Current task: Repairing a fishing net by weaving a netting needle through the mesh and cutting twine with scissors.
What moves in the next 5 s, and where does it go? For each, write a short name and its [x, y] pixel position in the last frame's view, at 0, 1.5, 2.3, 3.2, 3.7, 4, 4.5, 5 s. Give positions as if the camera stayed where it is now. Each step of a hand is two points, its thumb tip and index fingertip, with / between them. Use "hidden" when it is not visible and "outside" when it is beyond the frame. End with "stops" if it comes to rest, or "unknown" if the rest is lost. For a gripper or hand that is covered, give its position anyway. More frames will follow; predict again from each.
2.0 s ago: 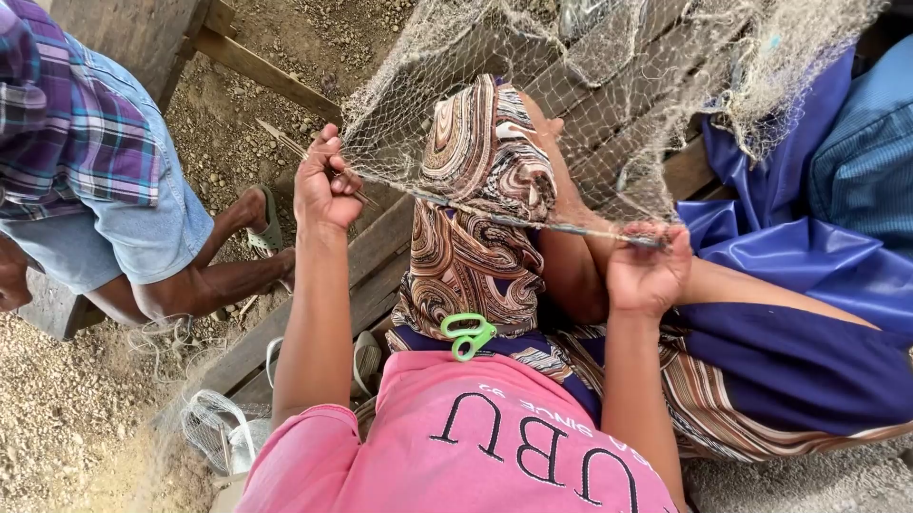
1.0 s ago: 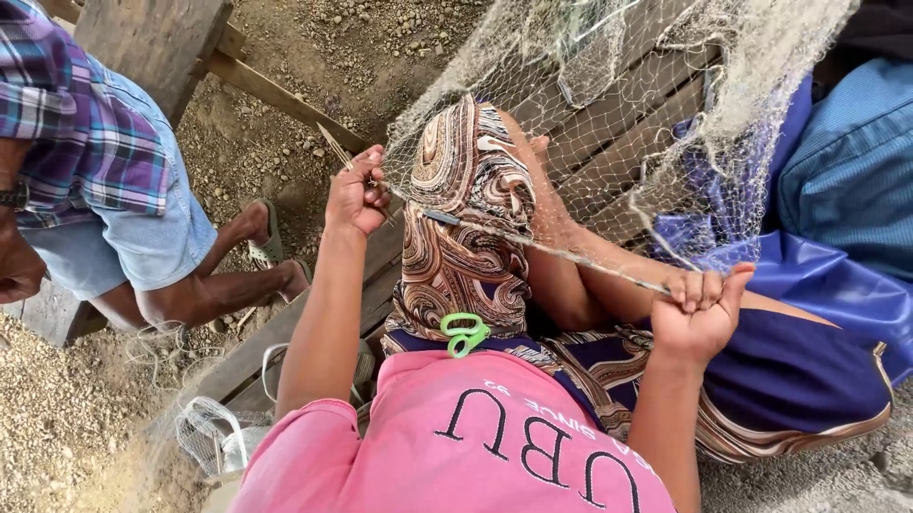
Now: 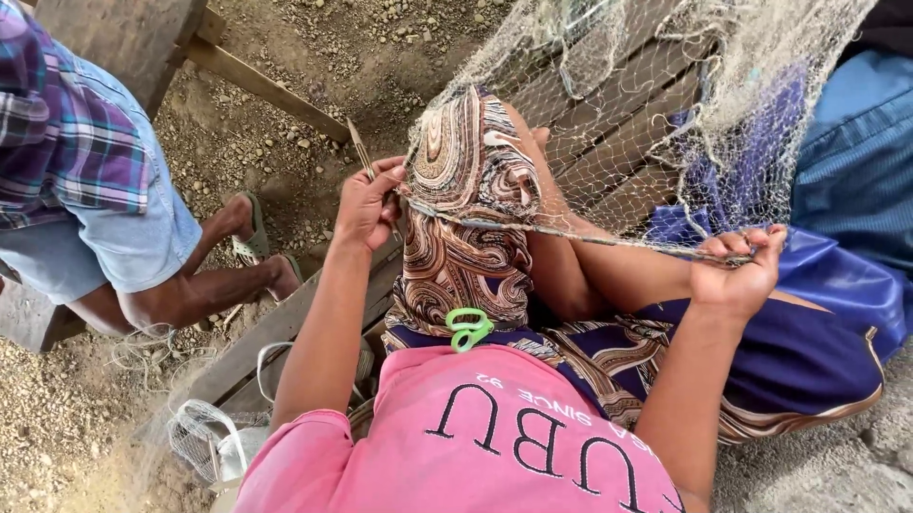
green-handled scissors: [479, 329] [479, 329] [479, 329] [471, 334] [483, 239] [488, 232] [480, 241] [476, 255]
wooden netting needle: [369, 171] [374, 123] [360, 130] hidden hidden [450, 257] [445, 274] [444, 287]
pale mesh fishing net: [628, 121] [612, 140] [597, 135] [587, 130] [590, 132] [588, 130] [580, 134] [588, 135]
left hand: [403, 171]/[404, 165] [403, 125]/[406, 123] [385, 143]/[384, 125] [446, 340]/[448, 335] [451, 256]/[459, 237] [469, 248]/[461, 226] [466, 258]/[453, 238] [450, 276]/[450, 263]
right hand: [784, 231]/[777, 236] [674, 232]/[661, 217] [599, 202]/[590, 206] [580, 208]/[576, 209] [584, 223]/[580, 221] [577, 231]/[574, 228] [567, 242]/[560, 240] [575, 236]/[570, 232]

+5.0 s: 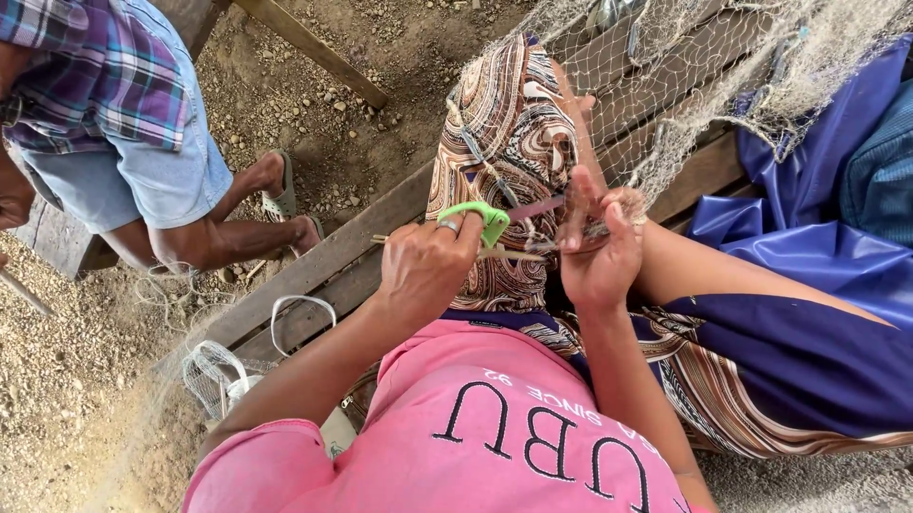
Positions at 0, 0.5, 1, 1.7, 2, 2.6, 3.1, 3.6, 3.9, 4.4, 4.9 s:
green-handled scissors: [502, 218] [479, 294] [457, 297] [465, 310] [458, 300] stops
wooden netting needle: [464, 248] [459, 283] [455, 312] [461, 263] [464, 239] [430, 74] [420, 127] [508, 132] [510, 127] [518, 166] [510, 183]
pale mesh fishing net: [642, 93] [639, 87] [643, 83] [638, 69] [639, 71] [637, 68] [629, 78] [638, 89] [639, 90] [639, 98] [634, 98]
left hand: [472, 237]/[473, 222] [449, 295]/[452, 300] [435, 303]/[436, 311] [450, 307]/[453, 305] [460, 252]/[471, 241] [470, 93]/[462, 103] [453, 136]/[449, 143] [543, 129]/[554, 93] [517, 128]/[538, 81] [529, 180]/[537, 159] [508, 186]/[535, 178]
right hand: [612, 207]/[608, 202] [639, 180]/[637, 178] [643, 184]/[645, 180] [609, 175]/[589, 190] [621, 169]/[617, 164] [636, 162]/[627, 157] [611, 191]/[601, 182] [604, 213]/[603, 211] [626, 198]/[598, 180] [615, 196]/[603, 191] [615, 196]/[603, 191]

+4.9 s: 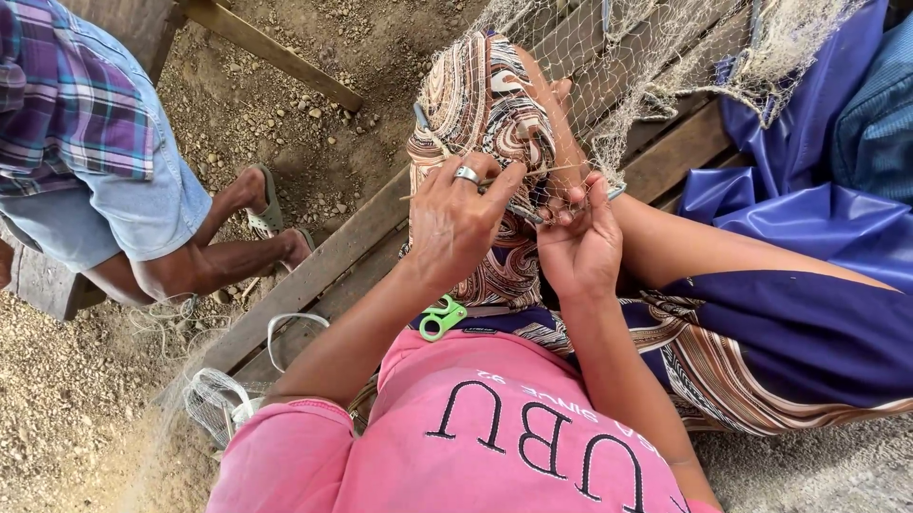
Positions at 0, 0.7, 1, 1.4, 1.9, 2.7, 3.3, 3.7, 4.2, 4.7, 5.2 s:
wooden netting needle: [492, 182] [524, 184] [561, 184] [617, 218] [653, 289] [707, 349] [732, 366] [734, 378] [732, 386] [727, 387] [634, 252]
left hand: [490, 185]/[517, 175] [508, 197]/[539, 176] [533, 204]/[580, 176] [620, 219]/[628, 216] [686, 325]/[703, 333] [726, 358]/[729, 368] [766, 393]/[750, 390] [771, 411]/[749, 399] [769, 411]/[749, 407] [769, 415]/[742, 412] [653, 269]/[682, 258]
right hand: [603, 183]/[590, 179] [602, 185]/[586, 179] [573, 193]/[576, 185] [568, 196]/[576, 187] [567, 198]/[575, 181] [561, 205]/[578, 203] [554, 199]/[556, 197] [553, 197]/[557, 196] [553, 197]/[558, 196] [553, 197]/[557, 199] [544, 207]/[550, 197]

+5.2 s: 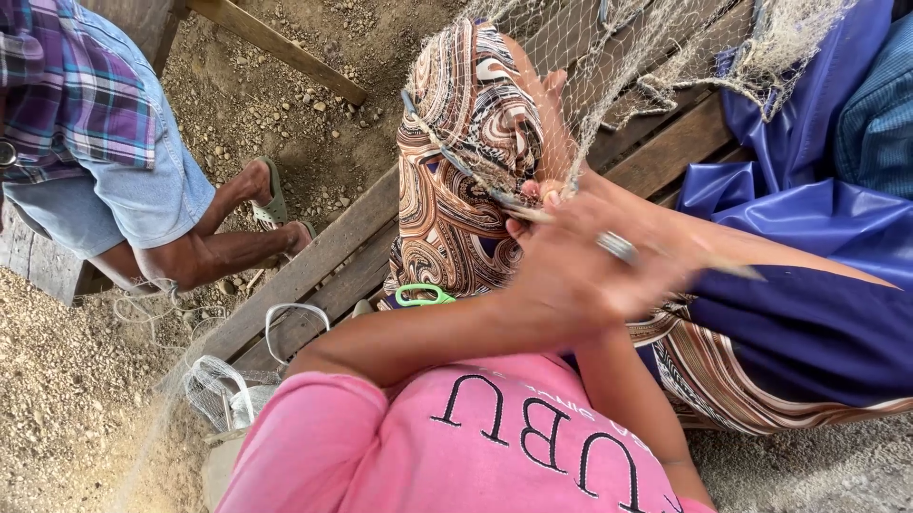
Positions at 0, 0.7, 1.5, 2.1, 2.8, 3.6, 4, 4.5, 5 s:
wooden netting needle: [635, 242] [448, 210] [481, 191] [526, 198] [640, 210] [545, 165] [586, 106] [541, 74] [474, 73]
pale mesh fishing net: [606, 71] [610, 74] [623, 86] [629, 78] [631, 74] [612, 76] [629, 71] [622, 77] [617, 74]
left hand: [655, 260]/[683, 248] [468, 209]/[497, 205] [507, 199]/[536, 200] [569, 221]/[554, 218] [649, 219]/[684, 209] [619, 197]/[627, 218] [592, 126]/[616, 111] [531, 20]/[560, 28] [526, 111]/[568, 131]
right hand: [546, 198]/[552, 188] [546, 211]/[543, 212] [548, 218]/[543, 211] [550, 222]/[549, 237] [539, 212]/[561, 212] [534, 215]/[551, 222] [537, 206]/[553, 215] [533, 203]/[535, 203] [534, 206]/[538, 204]

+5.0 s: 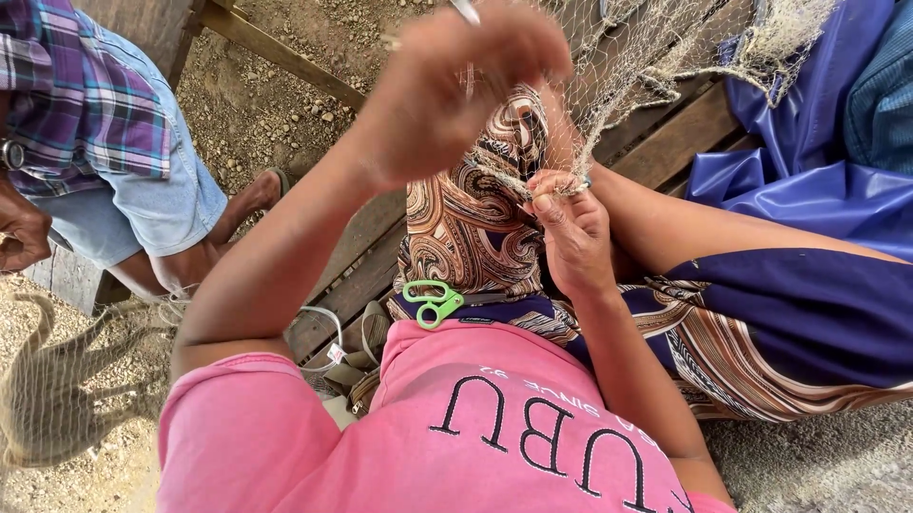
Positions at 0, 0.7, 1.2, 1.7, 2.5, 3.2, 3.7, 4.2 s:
wooden netting needle: [474, 64] [445, 76] [467, 197] [380, 305] [406, 304] [438, 257] [453, 251] [505, 218]
pale mesh fishing net: [616, 64] [607, 70] [600, 65] [589, 66] [586, 76] stops
left hand: [526, 100]/[568, 117] [510, 164]/[503, 178] [524, 262]/[528, 279] [418, 308]/[443, 290] [432, 296]/[457, 279] [457, 261]/[479, 250] [467, 253]/[490, 241] [526, 224]/[541, 213]
right hand: [539, 199]/[542, 197] [527, 204]/[528, 203] [524, 203]/[522, 210] [517, 218]/[520, 218] [515, 228]/[516, 220] [515, 245]/[517, 240] [532, 237]/[532, 236] [514, 220]/[528, 219]

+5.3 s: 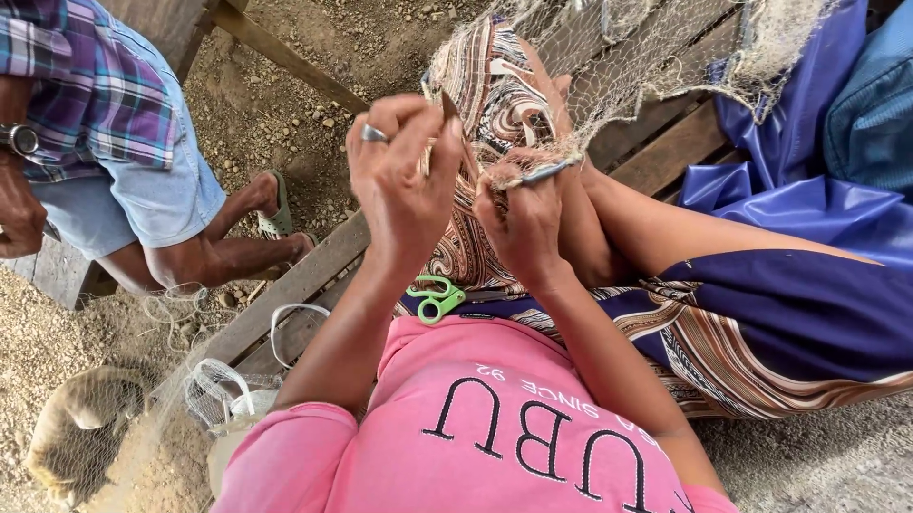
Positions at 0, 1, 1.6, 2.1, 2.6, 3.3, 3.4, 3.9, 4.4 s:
wooden netting needle: [435, 135] [474, 190] [453, 255] [441, 293] [431, 286] [452, 192] [455, 176] [476, 82] [469, 67]
pale mesh fishing net: [613, 64] [602, 76] [588, 78] [599, 78] [598, 78] [607, 74] [609, 75] [612, 80] [612, 86]
left hand: [447, 122]/[447, 115] [527, 245]/[528, 250] [391, 253]/[405, 232] [479, 309]/[503, 304] [479, 295]/[508, 283] [510, 313]/[530, 309] [511, 271]/[532, 267] [519, 156]/[497, 177] [511, 150]/[496, 166]
right hand: [484, 186]/[489, 177] [532, 195]/[537, 189] [500, 220]/[503, 218] [490, 232]/[491, 236] [540, 214]/[531, 210] [526, 225]/[530, 207] [537, 213]/[528, 211] stops

